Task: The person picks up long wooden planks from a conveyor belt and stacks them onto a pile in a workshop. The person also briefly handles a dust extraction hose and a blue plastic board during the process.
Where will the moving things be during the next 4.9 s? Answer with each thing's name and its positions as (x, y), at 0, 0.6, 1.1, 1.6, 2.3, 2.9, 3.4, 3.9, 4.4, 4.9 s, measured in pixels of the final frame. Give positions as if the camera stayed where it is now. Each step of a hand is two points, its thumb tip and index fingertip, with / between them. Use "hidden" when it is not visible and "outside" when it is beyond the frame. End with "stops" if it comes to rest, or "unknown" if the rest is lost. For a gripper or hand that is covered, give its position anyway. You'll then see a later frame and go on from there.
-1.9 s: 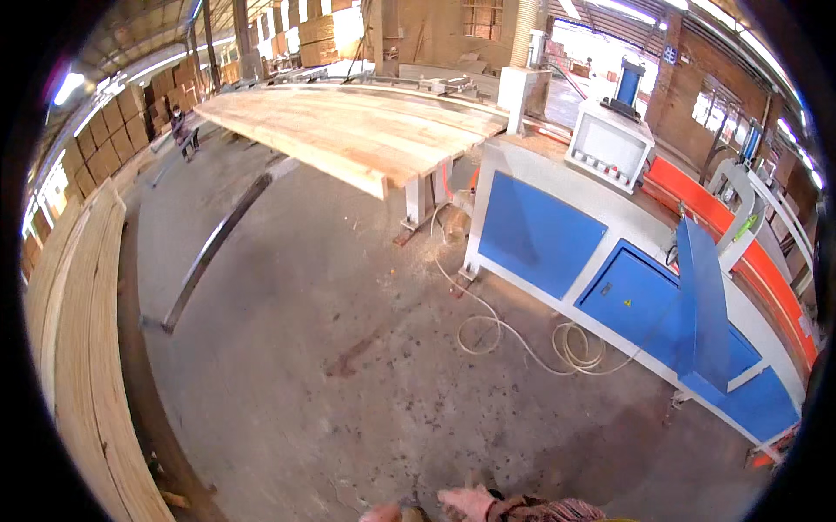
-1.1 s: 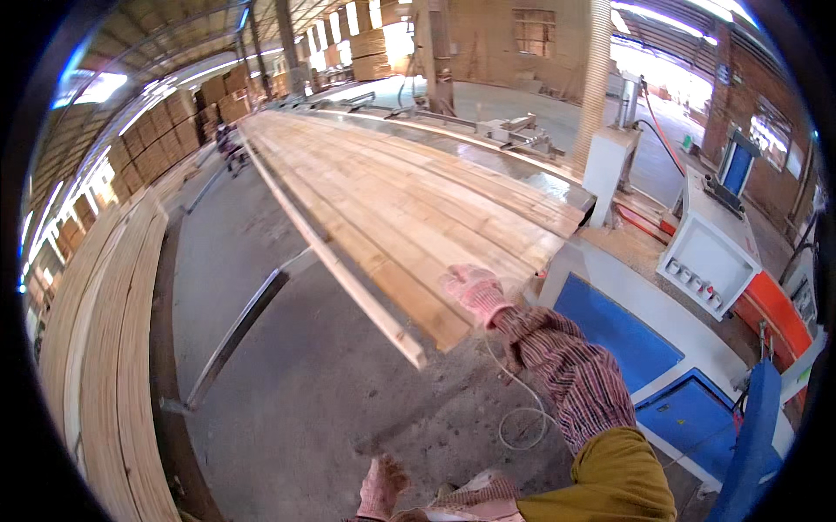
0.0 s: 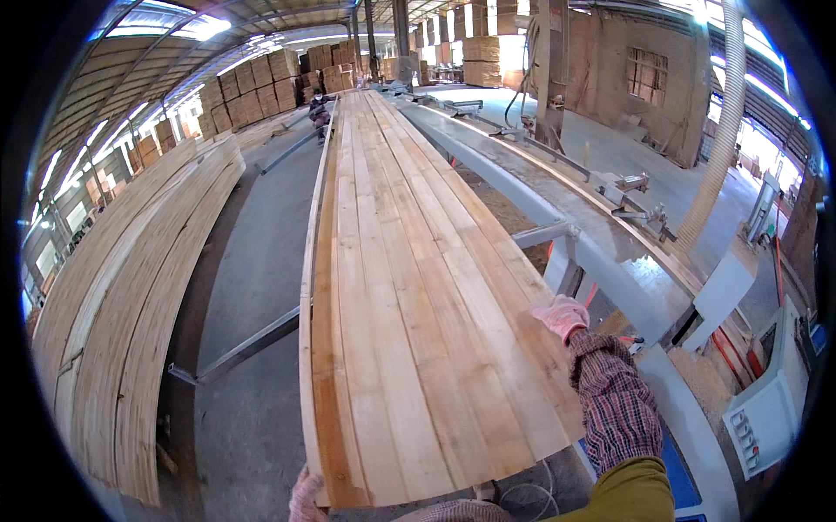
bunch of long wooden planks: (398, 261) (353, 286) (357, 292) (344, 295) (306, 334) (336, 220) (336, 220) (336, 220) (336, 220) hidden
single long wooden plank: hidden hidden hidden hidden hidden (539, 282) (535, 247) (312, 229) hidden hidden
left hand: (313, 468)/(327, 456) (308, 475)/(287, 461) (290, 491)/(281, 477) (321, 503)/(289, 479) outside (462, 442)/(468, 446) (594, 292)/(603, 298) (262, 343)/(271, 324) (527, 341)/(521, 350) (551, 364)/(551, 363)
right hand: (543, 309)/(556, 304) (520, 317)/(540, 304) (515, 321)/(542, 307) (517, 319)/(545, 307) (368, 398)/(388, 377) (503, 440)/(507, 426) (594, 370)/(609, 351) (474, 378)/(463, 343) (555, 402)/(551, 407) (550, 392)/(559, 398)

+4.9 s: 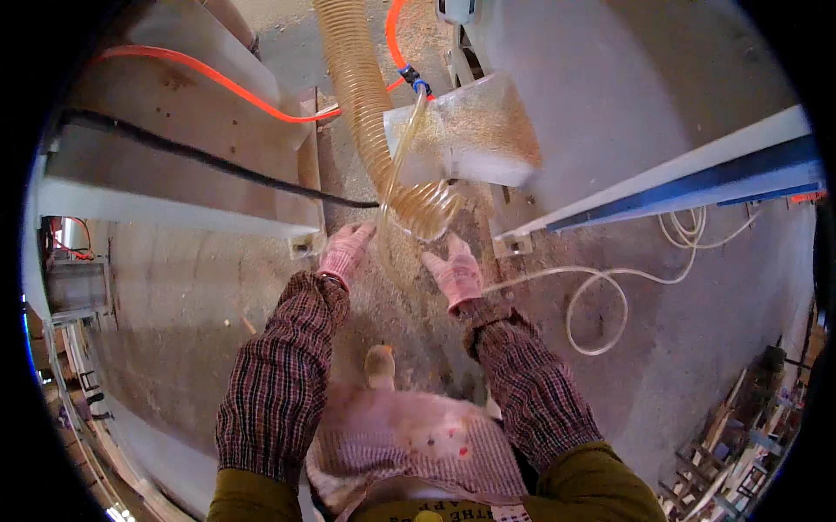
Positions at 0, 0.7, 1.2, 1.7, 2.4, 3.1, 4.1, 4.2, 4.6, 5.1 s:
translucent ribbed dust extraction hose: (389, 172) (361, 182) (313, 154) (327, 133) (307, 140) (327, 139) (372, 165) (375, 166) (400, 168) (418, 175)
white plastic tie string: hidden hidden (349, 192) (349, 192) (349, 192) (349, 192) (396, 153) (398, 155) (410, 170) (425, 159)
left hand: (370, 234)/(366, 226) (321, 168)/(353, 153) (282, 150)/(306, 131) (291, 131)/(324, 110) (335, 151)/(368, 122) (320, 144)/(355, 126) (453, 146)/(435, 97) (454, 150)/(436, 96) (447, 157)/(438, 100) (441, 145)/(423, 89)
right hand: (431, 254)/(447, 235) (387, 253)/(404, 244) (368, 202)/(387, 174) (411, 249)/(419, 214) (337, 160)/(358, 116) (403, 245)/(419, 216) (405, 174)/(411, 153) (405, 174)/(410, 155) (417, 184)/(413, 159) (432, 174)/(426, 137)

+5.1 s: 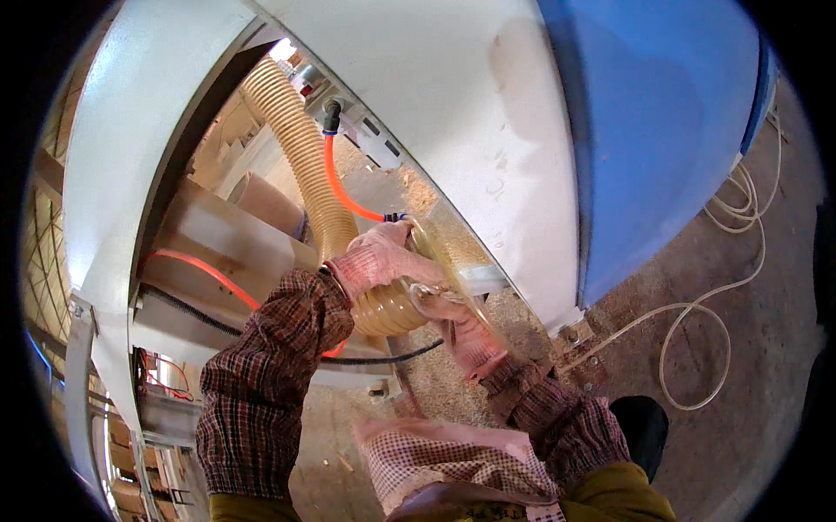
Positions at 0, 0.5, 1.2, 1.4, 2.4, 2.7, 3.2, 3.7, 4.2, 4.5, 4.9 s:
single long wooden plank: hidden hidden hidden hidden (224, 441) (224, 441) outside hidden hidden hidden hidden
translucent ribbed dust extraction hose: (372, 303) (344, 263) (370, 286) (376, 296) stops
white plastic tie string: (421, 290) (431, 313) (424, 290) stops
left hand: (434, 273)/(417, 233) (443, 296)/(412, 246) (426, 256)/(429, 237) (375, 273)/(392, 269) outside/(464, 505) unknown
right hand: (426, 300)/(420, 273) (444, 310)/(443, 300) (492, 446)/(474, 425) (477, 494)/(472, 459) outside unknown

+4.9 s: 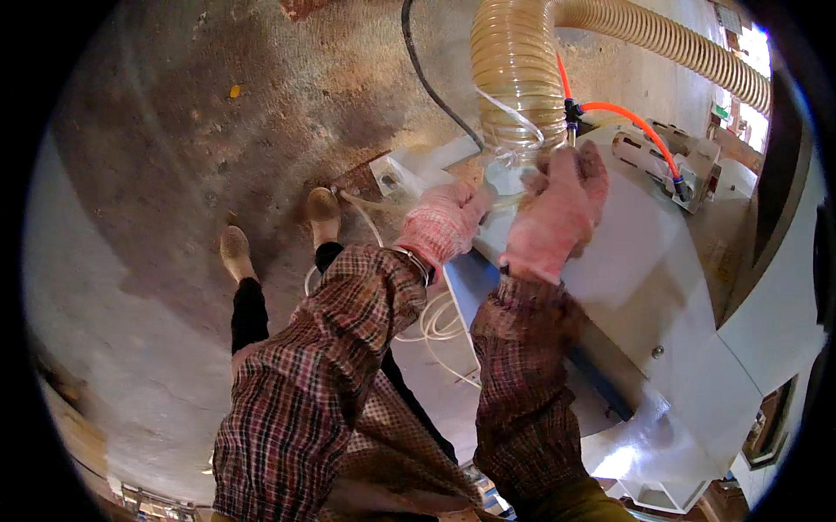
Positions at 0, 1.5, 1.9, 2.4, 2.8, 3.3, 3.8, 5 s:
white plastic tie string: (515, 117) (524, 192) (460, 137) (494, 136) (482, 137) (502, 89) (502, 149) (414, 183)
left hand: (487, 204)/(475, 211) (471, 197)/(459, 195) (503, 149)/(510, 138) (490, 123)/(480, 127) (508, 131)/(492, 140) (507, 75)/(501, 78) (483, 123)/(486, 140) (334, 198)/(317, 226)
right hand: (547, 153)/(572, 143) (535, 213)/(535, 213) (469, 180)/(481, 168) (421, 209)/(449, 186) (477, 161)/(503, 155) (489, 127)/(479, 119) (476, 168)/(481, 156) (478, 149)/(513, 133)

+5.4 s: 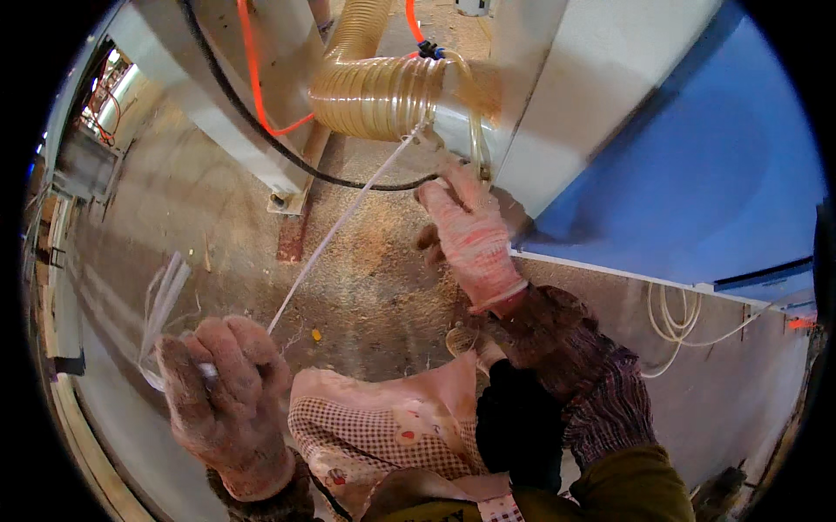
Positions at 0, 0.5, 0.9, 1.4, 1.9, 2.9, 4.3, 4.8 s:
white plastic tie string: (333, 232) (359, 248) (398, 230) (419, 176) (456, 258) (477, 209) (421, 185) (425, 192)
left hand: (184, 367)/(216, 364) (224, 368)/(268, 408) (296, 307)/(326, 350) (388, 323)/(427, 334) (446, 314)/(462, 332) (444, 326)/(455, 309) (429, 141)/(436, 149) (426, 128)/(443, 141)
right hand: (429, 193)/(434, 172) (413, 157)/(414, 166) (423, 223)/(433, 226) (384, 217)/(398, 216) (436, 202)/(439, 218) (360, 253)/(359, 237) (318, 294)/(363, 304) (323, 286)/(368, 304)

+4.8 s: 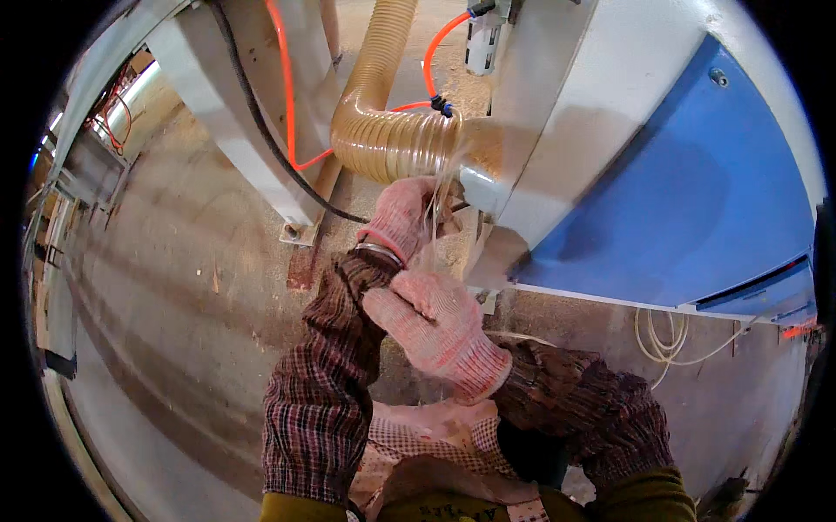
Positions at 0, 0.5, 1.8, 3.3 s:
white plastic tie string: (435, 228) (429, 207) hidden hidden
left hand: (434, 175)/(448, 186) (445, 187)/(445, 192) (349, 123)/(362, 129) outside
right hand: (361, 295)/(392, 313) (381, 288)/(395, 314) (324, 350)/(339, 343) outside/(566, 518)

